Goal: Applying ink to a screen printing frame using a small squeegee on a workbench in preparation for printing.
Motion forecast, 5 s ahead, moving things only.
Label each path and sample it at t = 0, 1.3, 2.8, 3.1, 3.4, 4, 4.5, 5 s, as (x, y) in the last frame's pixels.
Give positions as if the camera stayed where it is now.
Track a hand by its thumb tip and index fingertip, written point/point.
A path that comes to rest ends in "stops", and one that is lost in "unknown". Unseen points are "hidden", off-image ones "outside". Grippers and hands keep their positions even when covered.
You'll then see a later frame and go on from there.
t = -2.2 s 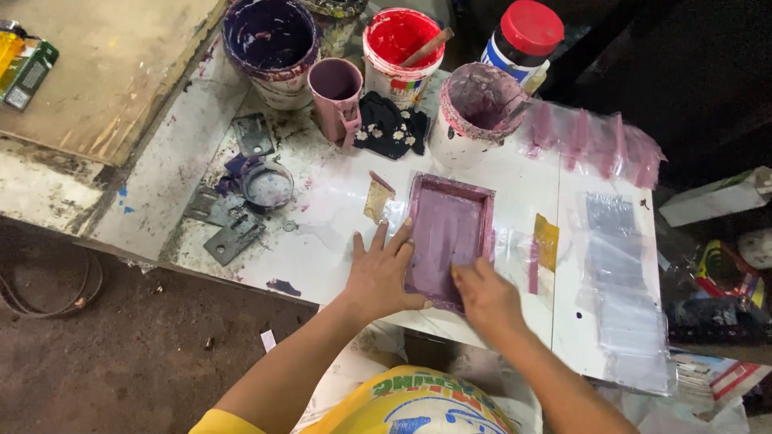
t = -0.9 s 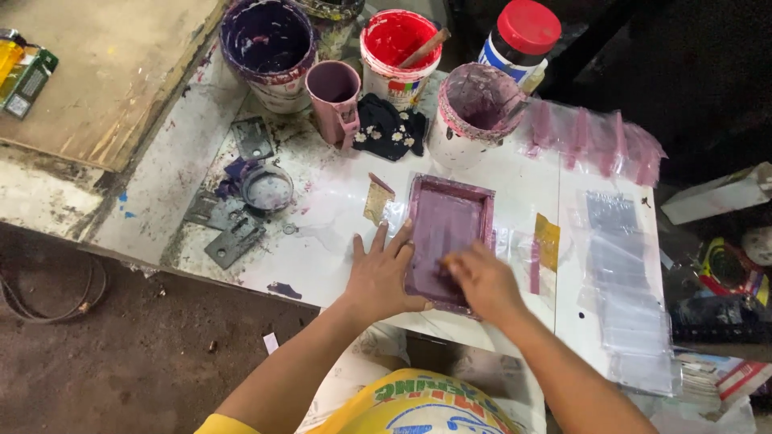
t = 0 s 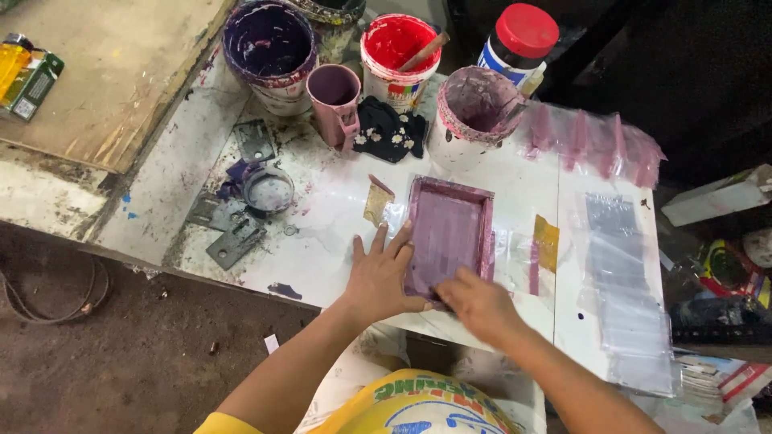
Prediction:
small yellow squeegee: (443, 293) (460, 214) (462, 209) (457, 206) (446, 265) (470, 205) (447, 290) (443, 298)
right hand: (443, 294)/(440, 294) (456, 220)/(457, 217) (461, 214)/(461, 212) (452, 210)/(453, 207) (444, 272)/(442, 269) (469, 210)/(470, 207) (447, 298)/(443, 292) (446, 303)/(439, 297)

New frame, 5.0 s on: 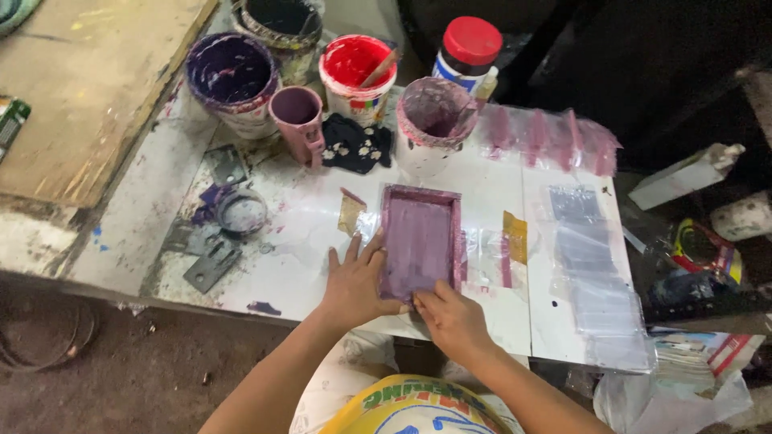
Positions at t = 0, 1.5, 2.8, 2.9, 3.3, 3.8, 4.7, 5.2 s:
left hand: (408, 309)/(383, 255) (390, 272)/(383, 262) (376, 266)/(363, 248) (378, 261)/(365, 249) (388, 247)/(373, 244) (391, 244)/(376, 246) (389, 246)/(375, 251) (380, 249)/(372, 260)
right hand: (422, 305)/(416, 299) (433, 316)/(437, 293) (528, 293)/(530, 277) (522, 289)/(528, 271) (510, 291)/(519, 267) (510, 292)/(518, 270) stops

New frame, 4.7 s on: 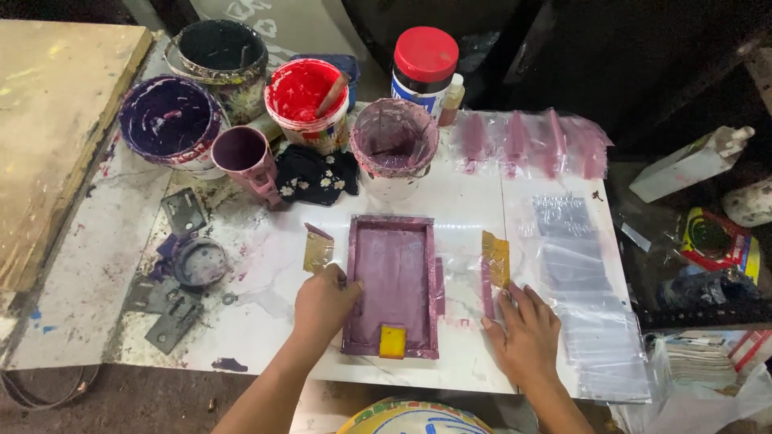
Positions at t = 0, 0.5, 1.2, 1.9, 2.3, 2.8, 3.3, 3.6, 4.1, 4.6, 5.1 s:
small purple screen printing frame: (391, 286) (392, 286) (389, 284) (358, 278) (341, 282) (324, 291) (342, 290) stops
small yellow squeegee: (392, 341) (392, 341) (385, 342) (356, 335) (340, 343) (323, 352) (339, 350) (339, 347) (341, 343) stops
left hand: (356, 287)/(343, 292) (350, 288)/(341, 301) (348, 284)/(344, 293) (314, 280)/(309, 289) (299, 283)/(292, 294) (282, 292)/(273, 302) (300, 293)/(293, 300) (299, 291)/(295, 298) (301, 287)/(297, 288) stops
right hand: (487, 322)/(501, 297) (489, 320)/(501, 295) (489, 317)/(500, 294) (492, 321)/(506, 292) (461, 335)/(470, 306) (408, 309)/(406, 288) (394, 364)/(393, 350) (393, 365)/(391, 345) (391, 363)/(391, 338) stops

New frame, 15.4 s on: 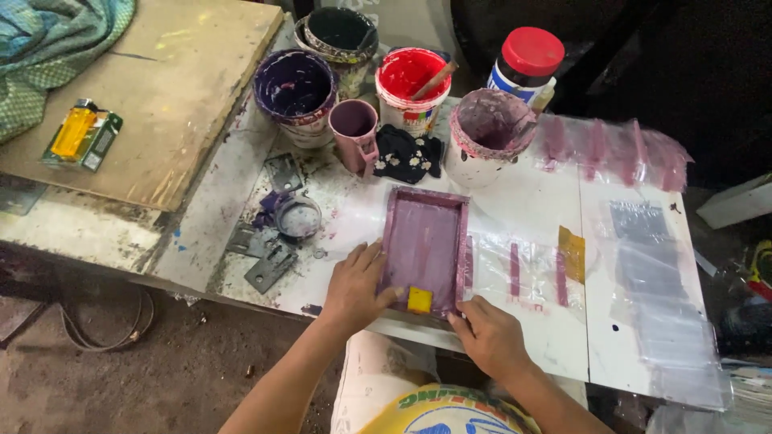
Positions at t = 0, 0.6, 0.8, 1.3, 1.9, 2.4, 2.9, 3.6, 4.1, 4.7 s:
small yellow squeegee: (420, 300) (420, 294) (423, 284) (438, 254) (435, 202) (426, 268) (419, 259) (431, 292) (442, 227) (476, 244)
left hand: (401, 288)/(385, 254) (394, 304)/(386, 255) (398, 307)/(388, 257) (394, 309)/(387, 259) (392, 306)/(388, 256) (390, 307)/(387, 254) (394, 308)/(389, 252) stops
right hand: (452, 317)/(458, 308) (422, 301)/(427, 300) (425, 282)/(430, 287) (443, 254)/(444, 249) (437, 203)/(440, 202) (429, 274)/(434, 275) (421, 259)/(423, 262) (429, 299)/(436, 301) (443, 227)/(447, 229) (484, 242)/(477, 243)

